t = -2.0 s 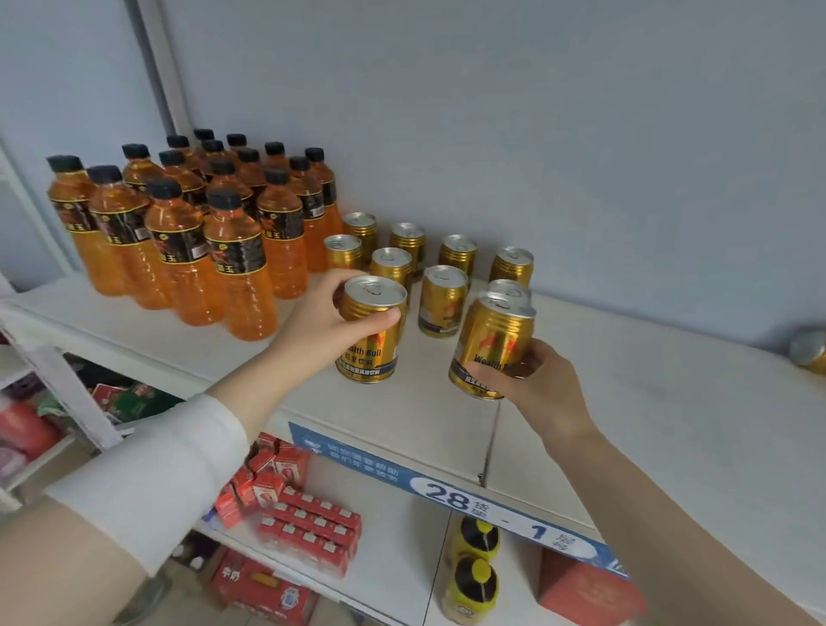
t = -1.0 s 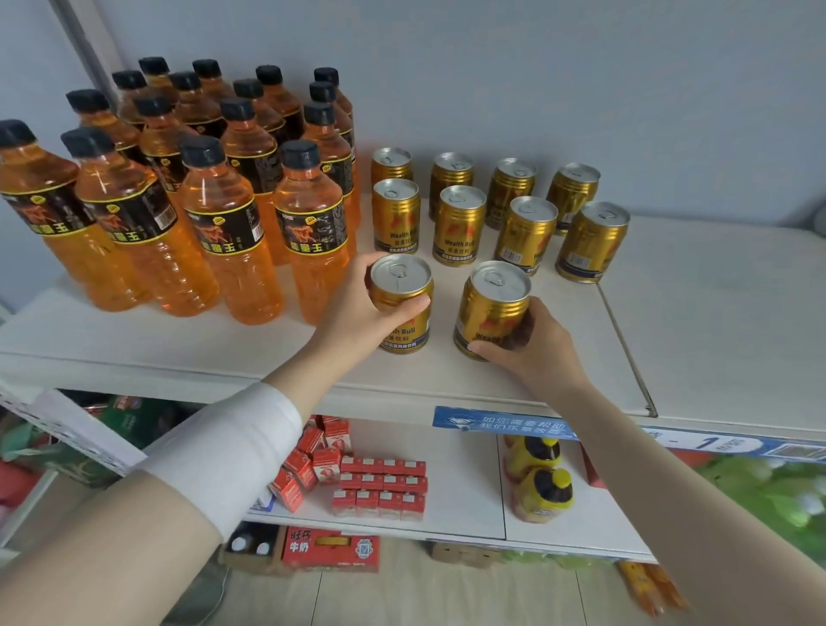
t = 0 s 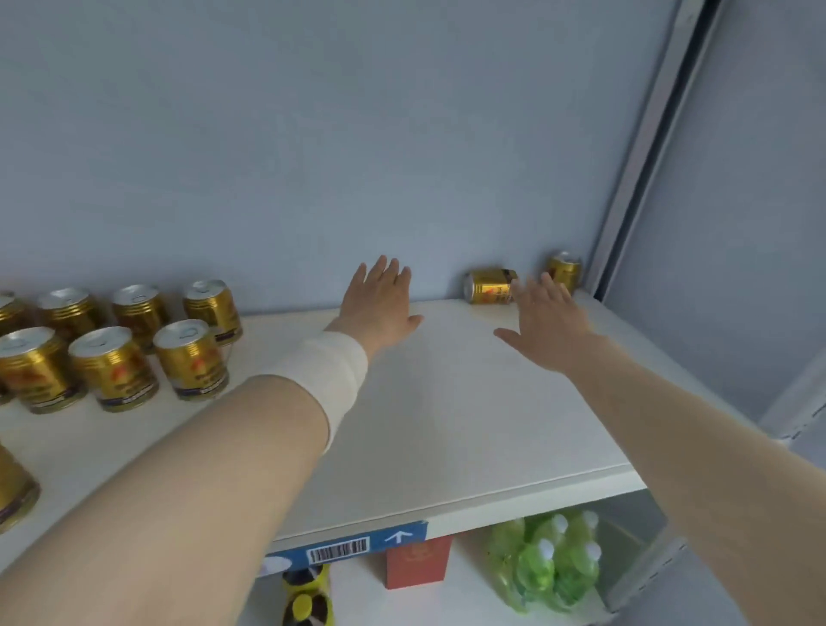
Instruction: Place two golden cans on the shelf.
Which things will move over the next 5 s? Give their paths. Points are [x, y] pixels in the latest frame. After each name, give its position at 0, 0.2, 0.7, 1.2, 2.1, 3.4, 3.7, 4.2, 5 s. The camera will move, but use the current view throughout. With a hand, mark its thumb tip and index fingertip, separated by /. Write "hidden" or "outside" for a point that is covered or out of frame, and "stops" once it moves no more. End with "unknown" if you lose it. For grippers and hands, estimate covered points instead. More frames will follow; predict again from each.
golden can: [490, 285] [490, 285] [490, 285] [491, 289] [376, 316] [84, 473] [80, 475] [66, 480] [75, 475]
golden can: [563, 270] [563, 270] [563, 270] [562, 276] [483, 307] [205, 448] [206, 451] [203, 450] [220, 443]
left hand: [420, 307]/[406, 256] [480, 304]/[462, 264] [499, 289]/[466, 286] [507, 289]/[480, 291] [407, 303]/[368, 272] [103, 478]/[74, 416] [100, 483]/[71, 411] [80, 492]/[70, 396] [86, 482]/[92, 394]
right hand: [496, 323]/[515, 272] [539, 317]/[560, 276] [557, 296]/[585, 275] [547, 286]/[568, 273] [467, 314]/[485, 294] [182, 478]/[245, 415] [176, 481]/[248, 416] [164, 494]/[257, 416] [174, 481]/[261, 414]

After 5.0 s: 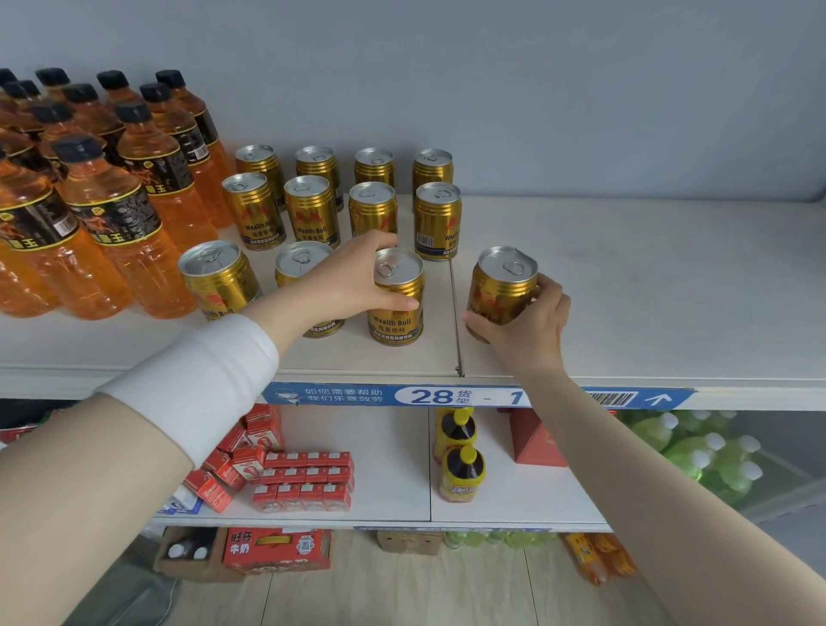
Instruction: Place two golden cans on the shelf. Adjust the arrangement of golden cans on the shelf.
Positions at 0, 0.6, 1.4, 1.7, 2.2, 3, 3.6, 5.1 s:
golden can: [219, 279] [219, 279] [219, 279] [219, 279] [219, 279] [219, 279] [237, 277] [232, 265]
golden can: [307, 284] [307, 284] [307, 284] [307, 284] [307, 284] [307, 284] [323, 278] [322, 267]
golden can: [396, 296] [398, 295] [401, 293] [401, 291] [406, 273] stops
golden can: [501, 292] [499, 295] [500, 295] [496, 290] [495, 273] stops
left hand: [420, 299]/[400, 231] [422, 310]/[377, 240] [415, 307]/[382, 262] [414, 303]/[381, 259] [419, 286]/[388, 245] [215, 286]/[170, 234] [249, 299]/[219, 255] [251, 268]/[220, 227]
right hand: [462, 317]/[529, 273] [473, 325]/[520, 279] [480, 329]/[517, 287] [473, 322]/[514, 282] [471, 305]/[512, 270] [311, 332]/[361, 283] [306, 311]/[346, 276] [297, 296]/[346, 263]

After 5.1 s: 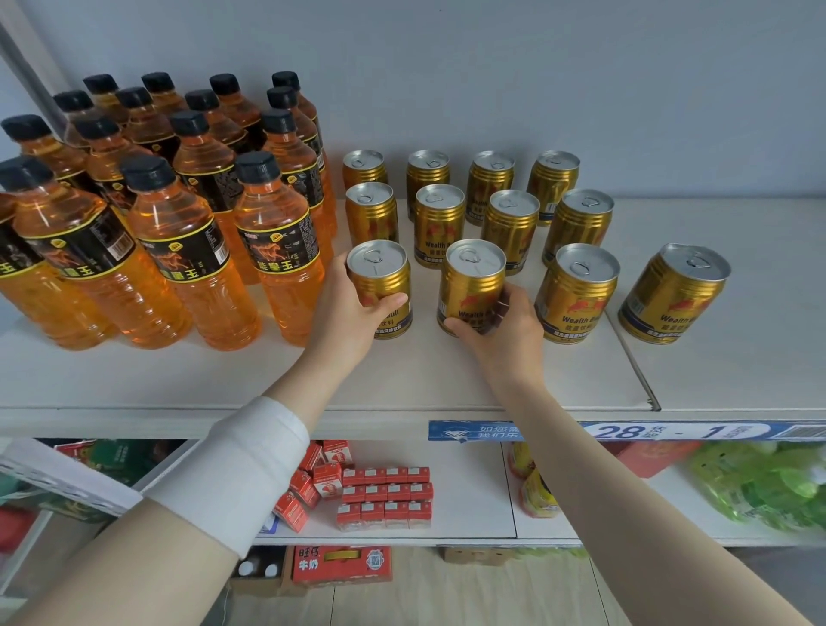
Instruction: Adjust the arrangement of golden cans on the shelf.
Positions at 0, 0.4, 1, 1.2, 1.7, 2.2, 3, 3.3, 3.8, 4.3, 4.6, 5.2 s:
golden can: [510, 230] [510, 230] [510, 230] [510, 230] [515, 229] [521, 228] [557, 226] stops
golden can: [578, 223] [578, 223] [578, 223] [578, 223] [580, 227] [604, 229] [630, 228] [633, 227] [634, 226] [614, 233] stops
left hand: [405, 292]/[362, 245] [417, 272]/[353, 190] [537, 219]/[514, 166] [540, 232]/[517, 174] [533, 239]/[512, 198] [536, 245]/[522, 213] [566, 250]/[572, 210] [564, 249]/[569, 211] [567, 254]/[563, 223] [414, 190]/[389, 152] [411, 202]/[370, 179] [404, 221]/[366, 201]
right hand: [446, 319]/[491, 281] [481, 302]/[539, 243] [651, 220]/[655, 183] [609, 251]/[602, 207] [574, 267]/[569, 226] [592, 272]/[591, 226] [612, 265]/[622, 230] [615, 265]/[625, 231] [629, 264]/[632, 226] [486, 193]/[482, 135] [439, 246]/[449, 192] [431, 251]/[426, 207]

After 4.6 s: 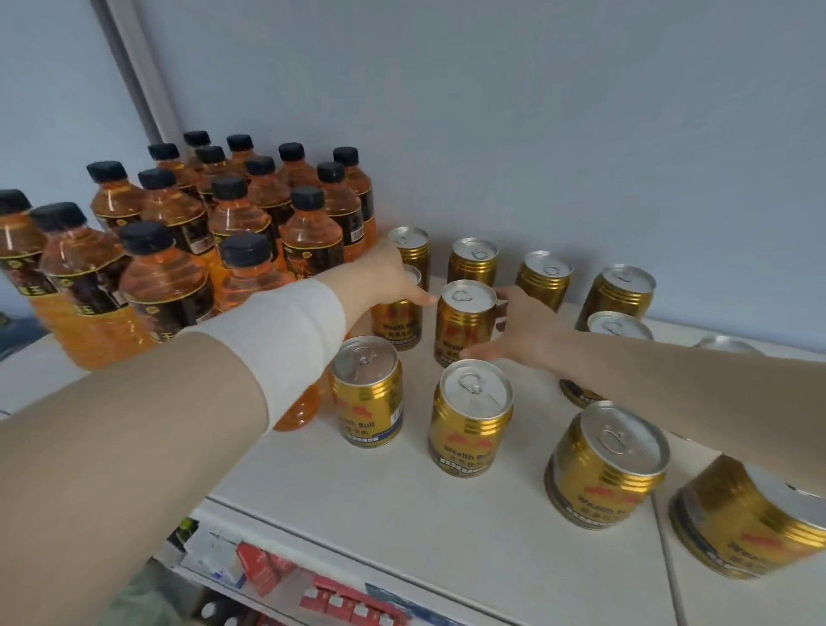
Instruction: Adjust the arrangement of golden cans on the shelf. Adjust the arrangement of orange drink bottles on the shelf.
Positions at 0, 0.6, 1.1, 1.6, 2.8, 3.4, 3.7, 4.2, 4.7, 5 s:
golden can: [398, 312] [398, 306] [411, 311] [411, 311] [358, 303] [358, 303] [358, 303] [358, 303] hidden hidden
orange drink bottle: [262, 316] [262, 316] [262, 316] [262, 316] [262, 316] [253, 338] [238, 361] [270, 361] [292, 363] [225, 363]
orange drink bottle: [165, 294] [165, 294] [165, 294] [165, 294] [165, 294] [157, 319] [124, 342] [137, 346] [156, 341] [143, 339]
left hand: [436, 294]/[403, 259] [425, 312]/[396, 279] [430, 321]/[418, 281] [434, 320]/[419, 284] [174, 179]/[193, 129] [162, 264]/[184, 234] [140, 280]/[147, 252] [135, 346]/[171, 253] [158, 341]/[179, 262] [73, 326]/[119, 224]
right hand: [453, 351]/[486, 288] [446, 352]/[458, 298] [458, 361]/[469, 309] [461, 365]/[488, 311] [260, 158]/[322, 94] [225, 318]/[294, 262] [212, 345]/[278, 283] [206, 414]/[295, 362] [228, 424]/[307, 384] [137, 419]/[236, 385]

